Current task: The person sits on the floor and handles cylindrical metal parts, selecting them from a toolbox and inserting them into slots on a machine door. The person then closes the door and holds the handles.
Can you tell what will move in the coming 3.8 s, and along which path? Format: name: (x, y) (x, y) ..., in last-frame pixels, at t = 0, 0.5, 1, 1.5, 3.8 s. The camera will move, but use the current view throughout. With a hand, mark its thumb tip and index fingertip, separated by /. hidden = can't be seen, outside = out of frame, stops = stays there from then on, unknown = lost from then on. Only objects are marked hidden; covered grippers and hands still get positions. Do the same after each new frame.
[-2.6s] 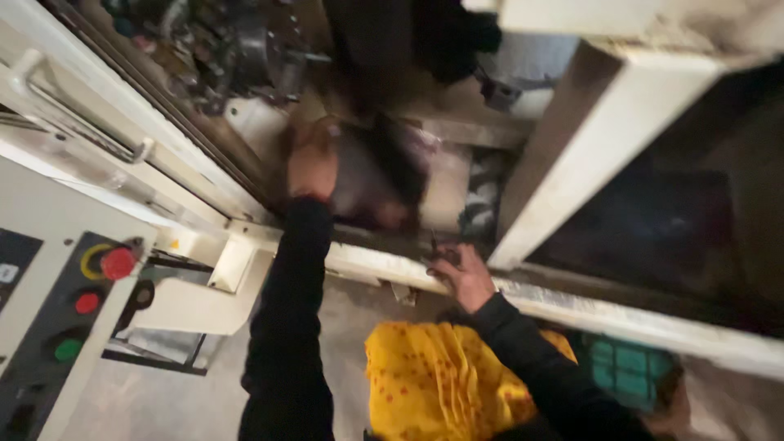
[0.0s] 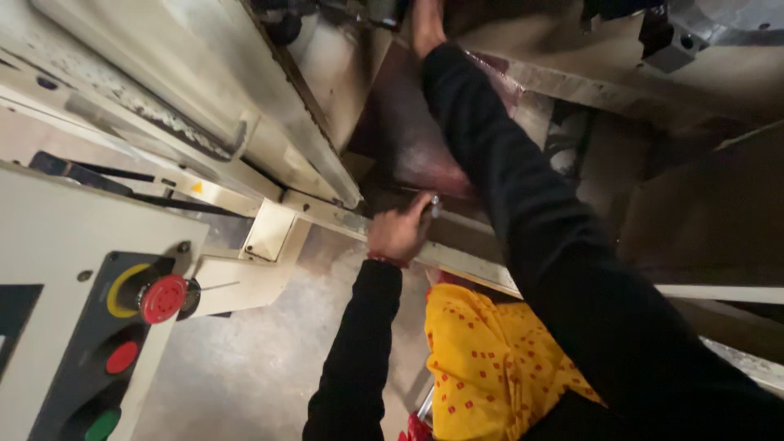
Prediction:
machined steel rod: (432, 207) (416, 202) (406, 227) (735, 337) (617, 341)
left hand: (430, 215)/(433, 189) (416, 207)/(417, 192) (425, 229)/(421, 220) (770, 351)/(757, 341) (604, 350)/(626, 337)
right hand: outside (407, 21)/outside (477, 305)/(486, 272) (744, 361)/(751, 359) unknown

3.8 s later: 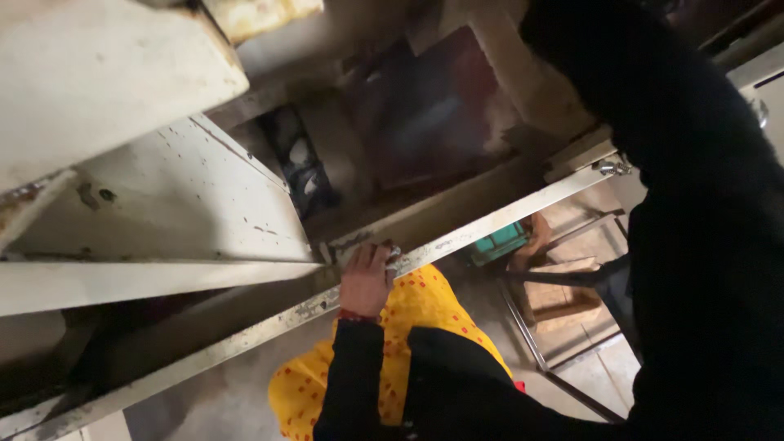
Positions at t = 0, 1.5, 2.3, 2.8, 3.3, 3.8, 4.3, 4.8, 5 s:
cream sliding door with chrome handle: (753, 80) hidden (437, 191) (373, 244) (306, 299) (248, 368) (287, 406) outside outside
machined steel rod: (391, 254) outside outside outside outside (34, 426) (189, 374) (230, 382) (267, 397)
machined steel rod: hidden outside outside outside outside (47, 391) (227, 311) (271, 298) (284, 380)
left hand: (391, 267)/(391, 246) outside/(105, 433) outside outside outside (38, 413)/(46, 397) (208, 374)/(201, 348) (242, 388)/(241, 352) (224, 371)/(235, 348)

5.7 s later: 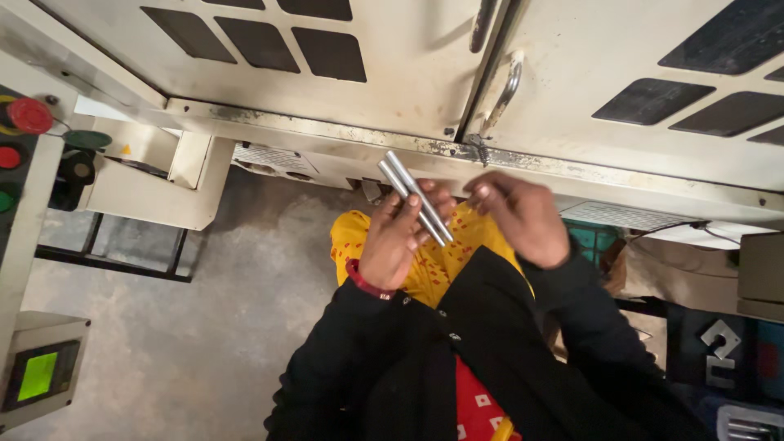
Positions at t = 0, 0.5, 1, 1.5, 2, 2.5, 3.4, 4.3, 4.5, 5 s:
machined steel rod: (410, 202) (440, 229) (446, 215) (445, 214) (449, 215) (442, 212) (453, 221) stops
machined steel rod: (420, 196) (454, 227) (459, 215) (457, 214) (461, 216) (460, 220) (469, 232) (471, 219) (468, 222) (466, 225)
left hand: (416, 198)/(431, 187) (450, 236)/(467, 222) (456, 243)/(467, 224) (451, 245)/(460, 224) (450, 245)/(459, 224) (445, 238)/(463, 224) (450, 246)/(468, 232) (454, 247)/(464, 230) (458, 246)/(461, 225) (456, 245)/(452, 216)
right hand: (475, 195)/(465, 194) (454, 199)/(430, 182) (459, 196)/(444, 174) (471, 216)/(470, 153) (470, 214)/(483, 165) (480, 217)/(485, 159) (486, 201)/(492, 171) (472, 220)/(483, 168) (473, 219)/(481, 168) (470, 217)/(484, 176)

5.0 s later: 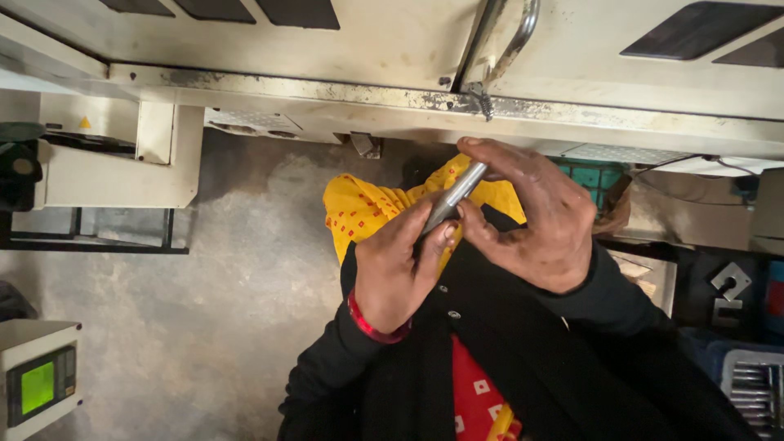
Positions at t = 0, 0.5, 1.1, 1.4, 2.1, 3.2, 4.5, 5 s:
machined steel rod: (451, 200) (452, 194) (456, 204) (447, 202) (454, 197) (419, 211) (404, 250) (447, 251)
machined steel rod: (459, 203) (459, 197) (450, 192) (444, 190) (452, 190) (433, 212) (420, 247) (461, 249)
left hand: (449, 226)/(442, 192) (442, 225)/(432, 191) (429, 224)/(435, 184) (425, 220)/(429, 181) (431, 223)/(431, 188) (408, 211)/(411, 183) (398, 243)/(409, 230) (442, 245)/(452, 232)
right hand: (464, 193)/(478, 144) (480, 179)/(474, 139) (469, 196)/(469, 173) (470, 190)/(461, 169) (488, 184)/(478, 163) (436, 224)/(428, 229) (431, 276)/(427, 266) (476, 275)/(462, 268)

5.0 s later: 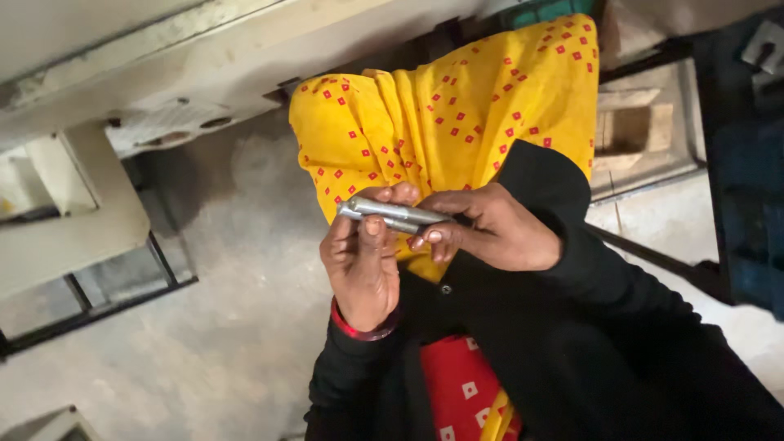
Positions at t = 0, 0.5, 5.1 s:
machined steel rod: (386, 222) (465, 205) (533, 171)
machined steel rod: (402, 213) (550, 188) hidden
left hand: (372, 223)/(382, 199) (443, 191)/(446, 167) (532, 160)/(536, 143)
right hand: (432, 234)/(415, 229) (566, 207)/(574, 182) unknown

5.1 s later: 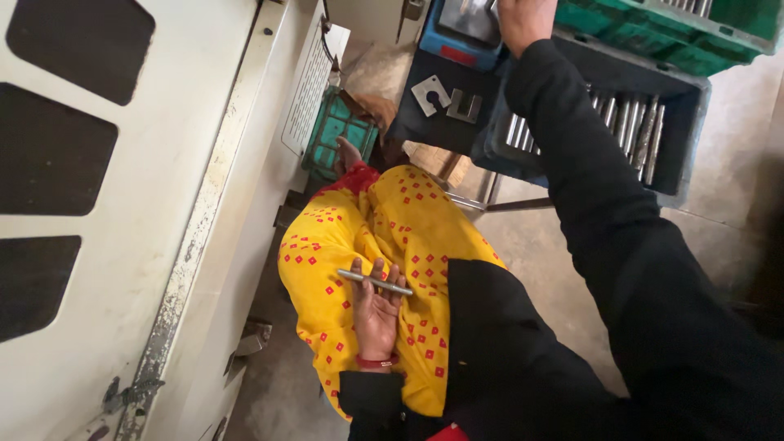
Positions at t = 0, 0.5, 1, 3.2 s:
machined steel rod: hidden (404, 274) (381, 280) (385, 298)
left hand: (364, 283)/(358, 259) (344, 289)/(355, 257) (358, 287)/(361, 259) (371, 280)/(370, 262)

